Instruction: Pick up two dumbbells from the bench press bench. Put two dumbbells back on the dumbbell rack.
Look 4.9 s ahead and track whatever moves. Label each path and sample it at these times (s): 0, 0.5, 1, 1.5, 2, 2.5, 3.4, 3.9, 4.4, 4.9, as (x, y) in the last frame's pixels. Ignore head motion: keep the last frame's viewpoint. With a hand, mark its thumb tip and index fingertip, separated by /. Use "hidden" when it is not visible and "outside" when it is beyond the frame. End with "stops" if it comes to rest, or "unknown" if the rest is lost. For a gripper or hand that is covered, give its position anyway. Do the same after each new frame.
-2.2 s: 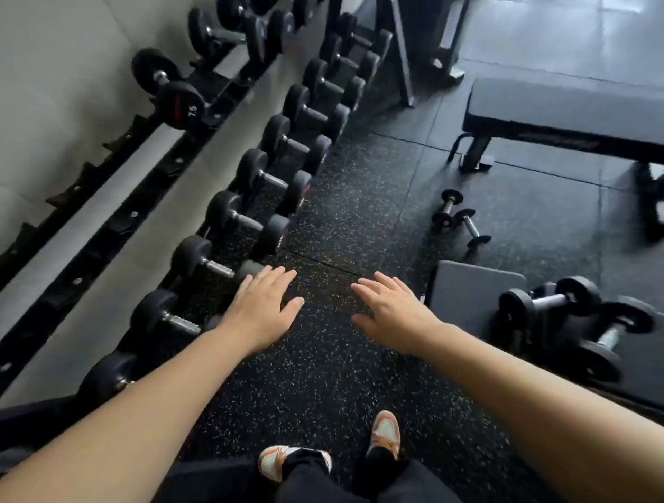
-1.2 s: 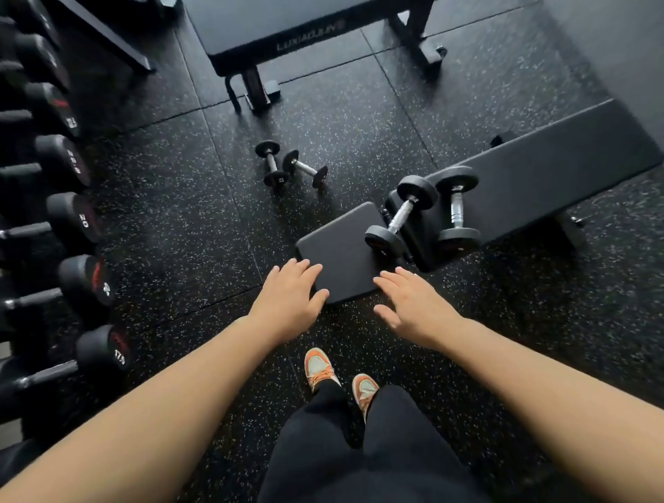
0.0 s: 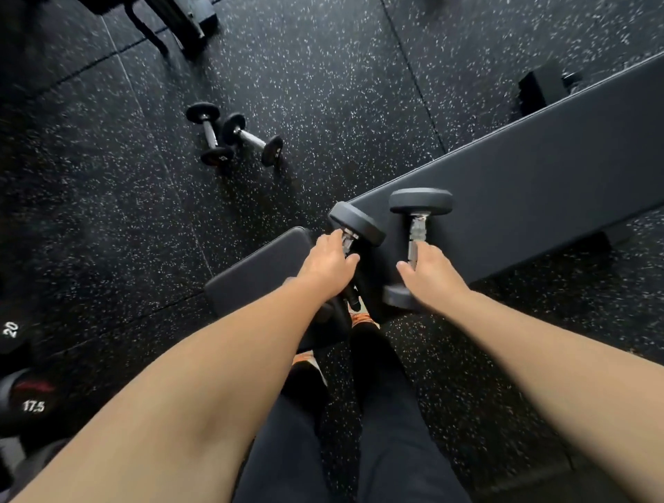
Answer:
medium black dumbbell with chrome handle: (337, 261) (334, 264) (331, 260) (283, 291) (153, 441) outside outside outside outside outside
medium black dumbbell with chrome handle: (417, 247) (415, 251) (418, 251) (392, 283) (204, 366) outside outside outside outside outside
left hand: (355, 254)/(341, 238) (360, 238)/(344, 238) (354, 236)/(344, 253) (281, 253)/(290, 272) (127, 401)/(148, 408) outside outside outside outside outside
right hand: (401, 263)/(414, 256) (402, 233)/(414, 236) (407, 225)/(411, 232) (368, 255)/(379, 261) (174, 348)/(192, 346) outside outside outside outside outside

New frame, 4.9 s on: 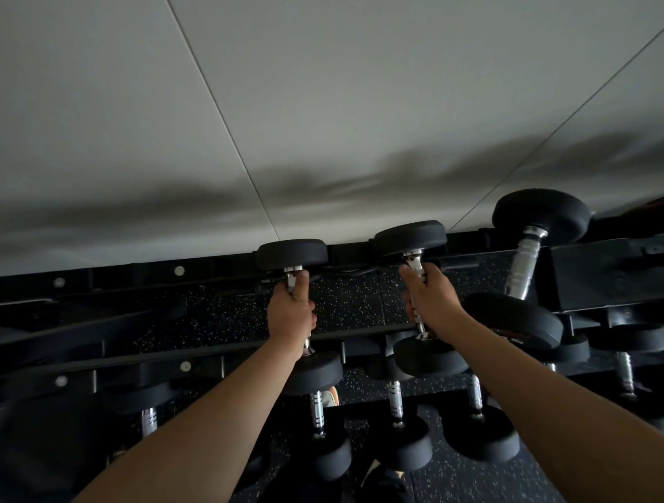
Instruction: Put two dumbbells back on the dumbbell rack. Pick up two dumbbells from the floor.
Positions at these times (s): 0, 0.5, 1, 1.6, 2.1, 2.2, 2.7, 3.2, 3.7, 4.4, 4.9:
left hand: (304, 270)/(307, 287) (305, 271)/(306, 287) (312, 278)/(304, 284) (522, 439)/(520, 399) outside outside outside outside outside outside outside
right hand: (402, 265)/(404, 276) (406, 263)/(409, 271) (412, 283)/(422, 273) (550, 475)/(560, 442) outside outside outside outside outside outside outside

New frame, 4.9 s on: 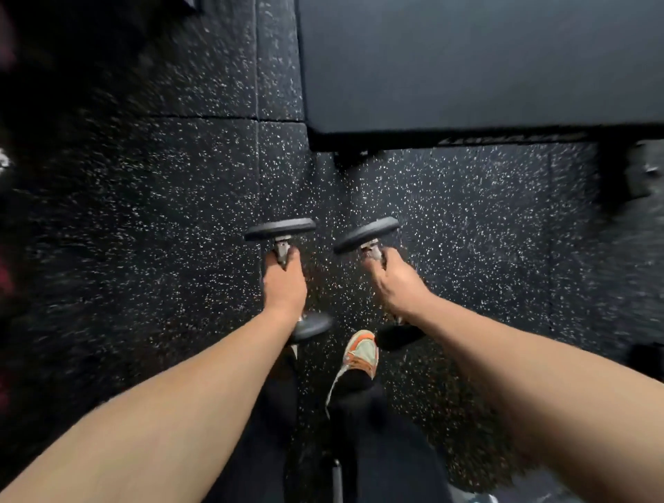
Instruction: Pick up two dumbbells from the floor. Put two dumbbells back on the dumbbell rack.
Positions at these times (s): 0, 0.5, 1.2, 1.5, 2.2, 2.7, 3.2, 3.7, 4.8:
small thin-plate black dumbbell: (290, 280) outside hidden hidden hidden hidden hidden hidden hidden
small thin-plate black dumbbell: (384, 283) (148, 391) hidden hidden hidden hidden hidden hidden hidden
left hand: (293, 248)/(293, 258) outside unknown
right hand: (372, 260)/(374, 264) outside/(80, 360) unknown

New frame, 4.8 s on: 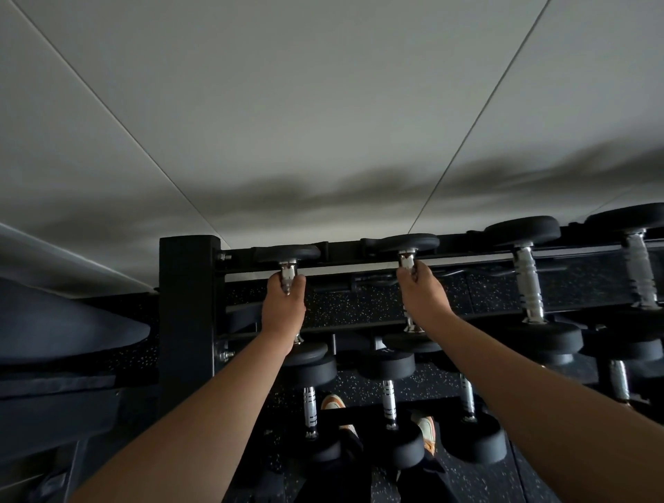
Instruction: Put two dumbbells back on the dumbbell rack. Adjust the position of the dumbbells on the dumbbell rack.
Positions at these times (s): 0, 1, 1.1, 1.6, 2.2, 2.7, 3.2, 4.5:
small thin-plate black dumbbell: (292, 303) (361, 344) (361, 344) hidden hidden hidden hidden hidden
left hand: (300, 275)/(294, 276) (611, 347)/(579, 320) outside/(630, 339) outside outside outside outside outside
right hand: (402, 267)/(402, 273) outside outside outside outside outside outside outside

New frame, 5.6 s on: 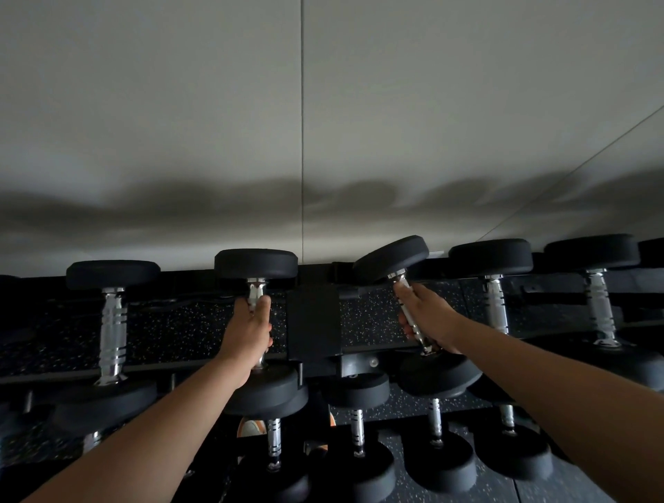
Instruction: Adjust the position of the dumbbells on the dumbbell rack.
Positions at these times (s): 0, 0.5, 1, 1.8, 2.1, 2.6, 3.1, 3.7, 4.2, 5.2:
large black dumbbell with chrome handle: (413, 314) (400, 315) (379, 319) (380, 319) (380, 318) (380, 323) stops
left hand: (266, 293)/(264, 303) (266, 294)/(264, 305) (267, 294)/(265, 303) (269, 298)/(256, 292) (268, 303)/(248, 287) (268, 308)/(247, 290) (265, 313)/(245, 295) (266, 313)/(245, 296) (129, 329)/(84, 313) (129, 336)/(99, 319)
right hand: (397, 281)/(393, 296) (386, 279)/(382, 292) (366, 285)/(367, 297) (368, 296)/(375, 300) (365, 299)/(377, 302) (365, 303)/(377, 308) (366, 306)/(377, 310) (365, 304)/(377, 308) (364, 303)/(386, 301) (372, 313)/(381, 307)

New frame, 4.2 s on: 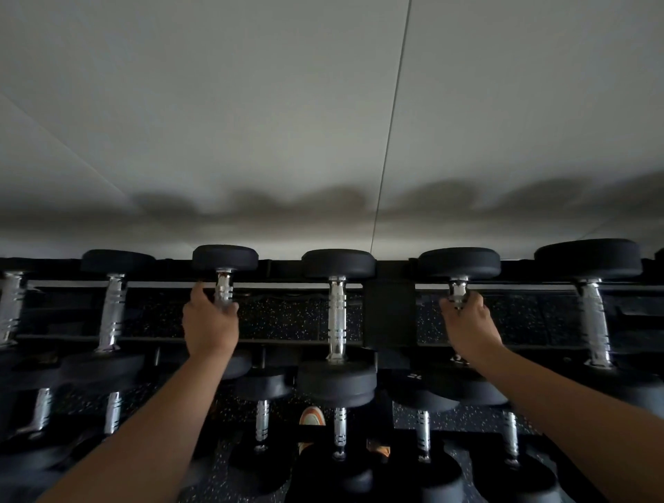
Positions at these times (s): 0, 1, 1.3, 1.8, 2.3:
left hand: (235, 304)/(203, 287) (234, 310)/(212, 294) (229, 314)/(219, 298) (353, 318)/(335, 294) (350, 321)/(328, 293)
right hand: (443, 298)/(464, 299) (451, 308)/(460, 304) (452, 310)/(460, 302) (449, 311)/(462, 307) (446, 311)/(462, 304)

